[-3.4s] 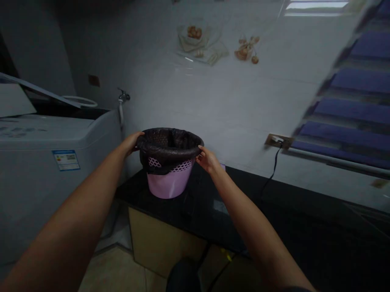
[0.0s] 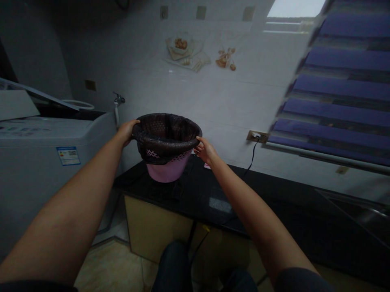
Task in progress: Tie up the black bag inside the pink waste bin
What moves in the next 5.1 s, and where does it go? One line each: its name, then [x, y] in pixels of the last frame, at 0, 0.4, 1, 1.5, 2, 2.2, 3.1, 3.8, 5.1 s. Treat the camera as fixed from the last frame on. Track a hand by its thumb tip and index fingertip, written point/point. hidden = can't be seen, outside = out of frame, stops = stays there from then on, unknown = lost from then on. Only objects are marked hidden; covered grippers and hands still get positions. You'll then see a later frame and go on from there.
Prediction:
pink waste bin with black bag: [167, 148] [174, 150] [184, 152] [193, 154] [199, 156] [203, 158] [215, 164] [222, 171] [225, 170]
right hand: [196, 136]/[198, 140] [203, 138]/[205, 140] [213, 141]/[215, 143] [222, 142]/[224, 146] [229, 145]/[231, 149] [233, 147]/[235, 149] [247, 154]/[247, 155] unknown

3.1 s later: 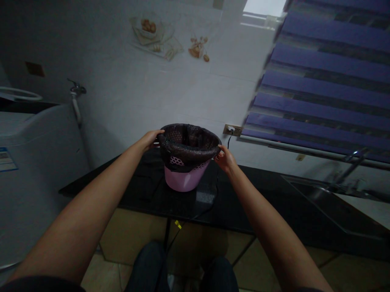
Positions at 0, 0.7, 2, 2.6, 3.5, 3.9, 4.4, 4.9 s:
pink waste bin with black bag: [186, 157] [194, 164] stops
left hand: [165, 132]/[164, 133] [173, 137]/[173, 139] stops

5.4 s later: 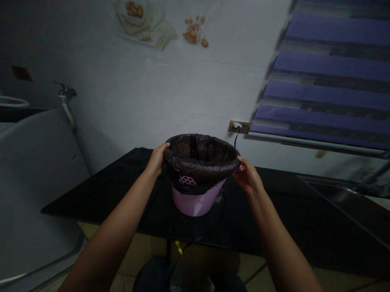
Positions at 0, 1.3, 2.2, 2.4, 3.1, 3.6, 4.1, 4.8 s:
right hand: [235, 155]/[239, 161] [238, 158]/[246, 168] [238, 159]/[245, 171] stops

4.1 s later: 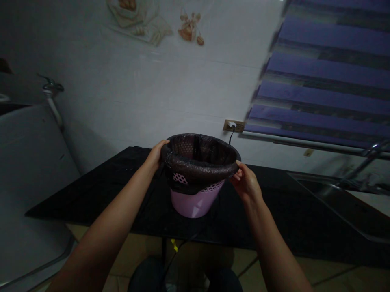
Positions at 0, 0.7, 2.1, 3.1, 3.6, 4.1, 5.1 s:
right hand: [235, 160]/[241, 170] [236, 160]/[242, 172] [237, 161]/[243, 173] [238, 163]/[236, 168] [249, 155]/[244, 164] [241, 150]/[242, 156] [237, 153]/[242, 160]

